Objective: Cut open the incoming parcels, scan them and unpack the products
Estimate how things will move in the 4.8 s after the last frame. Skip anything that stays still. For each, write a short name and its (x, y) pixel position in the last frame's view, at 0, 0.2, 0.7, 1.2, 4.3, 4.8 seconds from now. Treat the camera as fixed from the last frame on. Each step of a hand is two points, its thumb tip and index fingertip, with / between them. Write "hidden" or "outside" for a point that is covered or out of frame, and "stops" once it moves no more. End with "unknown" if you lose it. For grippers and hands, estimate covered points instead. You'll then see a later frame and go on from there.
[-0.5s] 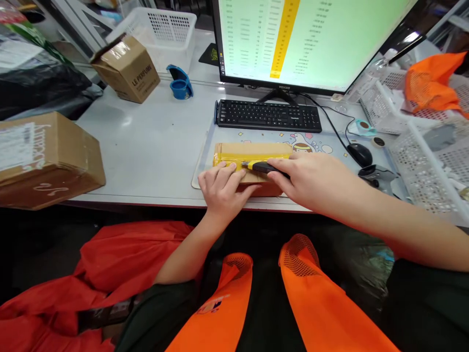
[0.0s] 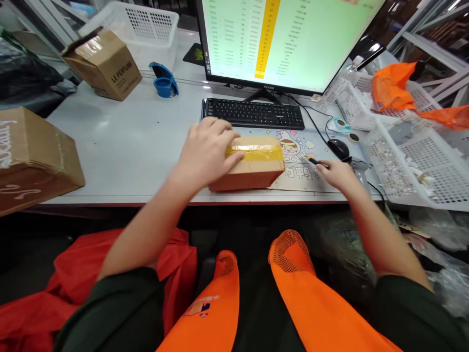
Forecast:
black and yellow utility knife: (321, 164) (318, 173) stops
pale blue product box: hidden hidden hidden (244, 161) hidden (182, 178)
left hand: (243, 155)/(240, 146) (256, 142)/(252, 130) (262, 149)/(266, 139) (245, 131)/(251, 135) unknown
right hand: (320, 167)/(321, 165) (288, 152)/(285, 147) (275, 156)/(271, 144) (281, 172)/(281, 165) (434, 225)/(427, 219) (351, 174)/(351, 175)

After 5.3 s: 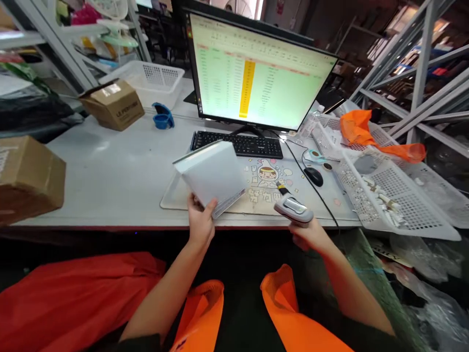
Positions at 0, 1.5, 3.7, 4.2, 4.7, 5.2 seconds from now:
pale blue product box: (213, 176) (254, 210) hidden hidden hidden hidden
grey barcode scanner: hidden (331, 206) (331, 206) (334, 205) (281, 202) (324, 213)
cardboard parcel with white label and lettering: (26, 178) hidden hidden hidden (208, 179) (195, 174)
left hand: (213, 198)/(196, 191) (241, 226)/(238, 213) unknown

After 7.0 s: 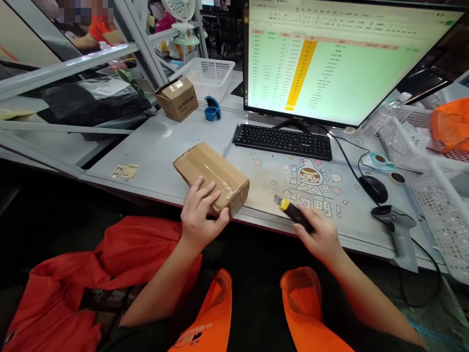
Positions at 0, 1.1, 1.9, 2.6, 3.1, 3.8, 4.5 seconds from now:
black and yellow utility knife: (295, 214) (259, 205) (260, 206) (312, 201) (295, 224) (259, 216) (318, 201)
cardboard parcel with white label and lettering: (213, 178) (208, 175) (212, 174) (212, 172) (223, 181) (226, 179) (227, 177)
left hand: (225, 205)/(220, 195) (224, 203)/(221, 194) (223, 197)/(223, 191) (185, 194)/(191, 188) (192, 151)/(198, 152) (230, 208)/(232, 195) (229, 202)/(227, 179)
right hand: (298, 223)/(296, 204) (261, 215)/(257, 201) (262, 212)/(259, 197) (313, 206)/(312, 193) (296, 232)/(292, 216) (265, 225)/(261, 211) (319, 210)/(315, 191)

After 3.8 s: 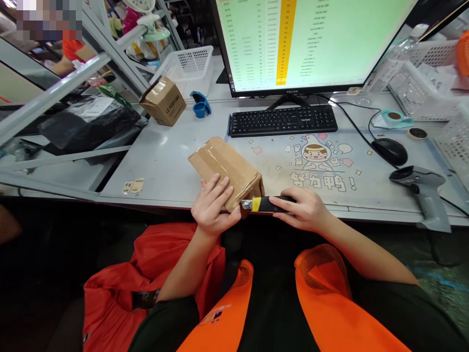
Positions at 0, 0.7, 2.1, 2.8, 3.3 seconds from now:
black and yellow utility knife: (267, 204) (328, 177) (345, 181) stops
cardboard parcel with white label and lettering: (226, 174) (226, 172) (256, 174) (250, 167) (247, 173)
pale blue product box: hidden hidden hidden (251, 160) (250, 172)
left hand: (236, 202)/(234, 189) (234, 196)/(227, 174) (271, 159)/(280, 136) (267, 138)/(278, 135) (263, 136)/(261, 137)
right hand: (275, 213)/(268, 199) (330, 186)/(322, 168) (309, 166)/(307, 156) (282, 175)/(283, 164) (299, 195)/(287, 197)

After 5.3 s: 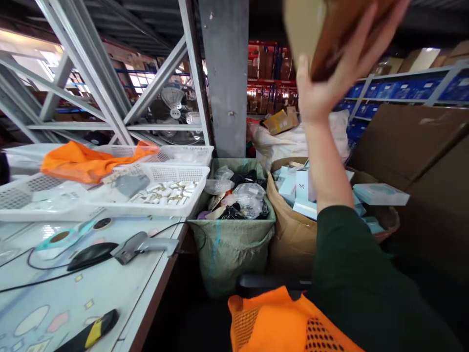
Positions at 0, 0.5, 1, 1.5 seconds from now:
grey barcode scanner: (141, 246) (141, 246) (145, 250) outside
right hand: (305, 42)/(349, 10) (238, 184)/(241, 180) (155, 259)/(162, 247) outside

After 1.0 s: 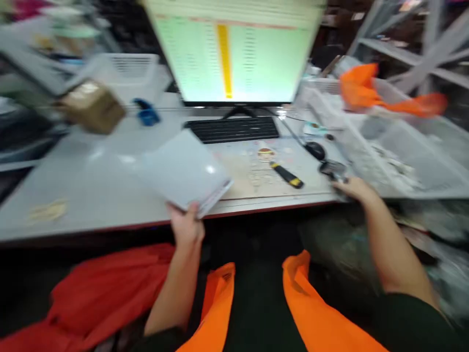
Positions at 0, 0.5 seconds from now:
grey barcode scanner: (336, 175) (290, 196)
pale blue product box: (187, 173) (214, 163)
left hand: (195, 200)/(178, 187) (224, 187)/(200, 179)
right hand: (329, 185)/(337, 184) (285, 212)/(283, 206)

